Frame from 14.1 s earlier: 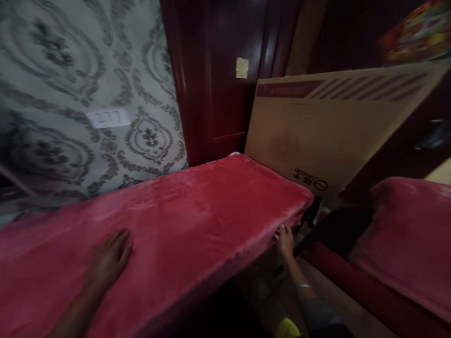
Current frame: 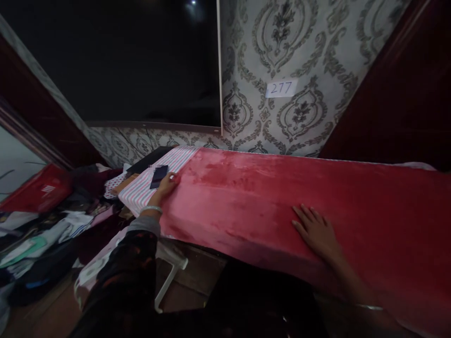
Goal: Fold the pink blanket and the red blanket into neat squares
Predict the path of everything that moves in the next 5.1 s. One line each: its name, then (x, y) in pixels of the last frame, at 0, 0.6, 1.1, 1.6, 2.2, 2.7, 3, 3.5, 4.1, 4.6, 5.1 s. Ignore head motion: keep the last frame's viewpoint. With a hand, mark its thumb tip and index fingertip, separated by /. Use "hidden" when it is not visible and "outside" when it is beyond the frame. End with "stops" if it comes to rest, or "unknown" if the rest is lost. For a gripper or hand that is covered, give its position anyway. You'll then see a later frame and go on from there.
pinkish-red plush blanket: (292, 207) (283, 204) (287, 207) (293, 215) (346, 231) (379, 239) (357, 235) (342, 236) (361, 206) (345, 182) (273, 196)
left hand: (178, 183)/(177, 178) (175, 186)/(178, 184) (172, 183)/(177, 180) (164, 176)/(166, 177) (153, 143)/(154, 144) (151, 118)/(153, 115) (161, 126)/(163, 124) (160, 135)/(161, 134) (175, 101)/(167, 102) (148, 93)/(145, 91) unknown
right hand: (294, 220)/(292, 208) (296, 223)/(294, 209) (296, 222)/(293, 208) (295, 221)/(293, 208) (288, 214)/(289, 199) (264, 205)/(268, 191) (265, 207)/(263, 202) (310, 185)/(302, 186) (417, 135)/(400, 131) (426, 87)/(411, 99) (281, 153)/(278, 155)

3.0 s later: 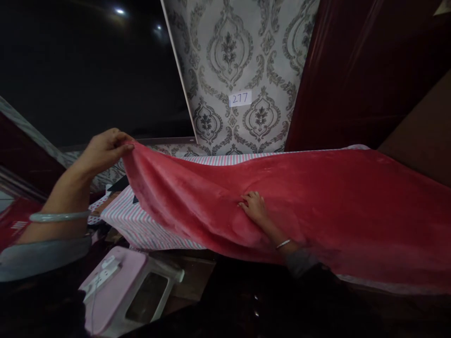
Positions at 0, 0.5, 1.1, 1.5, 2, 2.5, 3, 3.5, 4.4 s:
pinkish-red plush blanket: (275, 205) (271, 207) (288, 185) (273, 169) (249, 193) (245, 195) (253, 190) (259, 188) (254, 190)
left hand: (132, 146)/(135, 144) (134, 153)/(135, 152) (141, 125)/(134, 126) (116, 121)/(114, 119) unknown
right hand: (241, 203)/(240, 199) (268, 177)/(263, 179) (319, 129)/(311, 128) (303, 100)/(307, 106) (249, 154)/(247, 155) (245, 160)/(243, 162) (342, 173)/(333, 169) (410, 191)/(402, 180) (432, 173)/(420, 170)

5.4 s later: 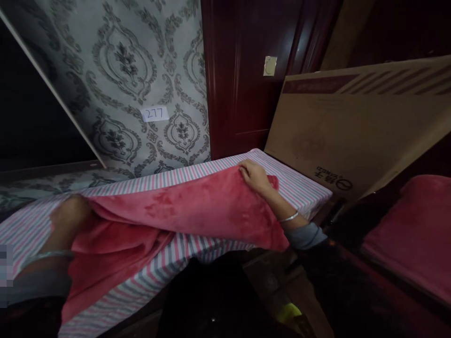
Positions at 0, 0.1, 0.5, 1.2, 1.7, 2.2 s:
pinkish-red plush blanket: (169, 218) (171, 221) (158, 224) (162, 218) (163, 222) (168, 222)
right hand: (242, 168)/(236, 169) (240, 174)/(234, 174) (238, 186)/(231, 186) (266, 215)/(265, 219) (275, 229)/(268, 225) (298, 216)/(291, 212)

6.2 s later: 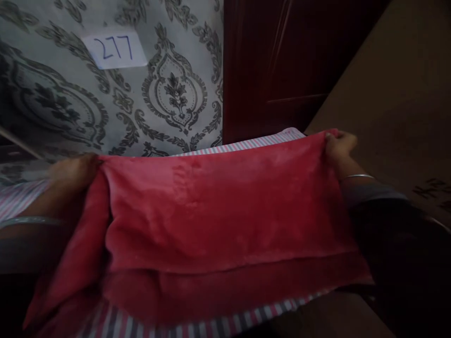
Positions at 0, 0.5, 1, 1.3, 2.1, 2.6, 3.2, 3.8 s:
pinkish-red plush blanket: (204, 230) (196, 225) (172, 219) (148, 225) (161, 231) (169, 234) (169, 238) (168, 242)
right hand: (325, 136)/(327, 135) (303, 153)/(307, 146) (344, 187)/(344, 192) (332, 192)/(332, 187) (384, 201)/(385, 197) (408, 193)/(400, 190) (429, 213)/(421, 204) (447, 213)/(446, 203)

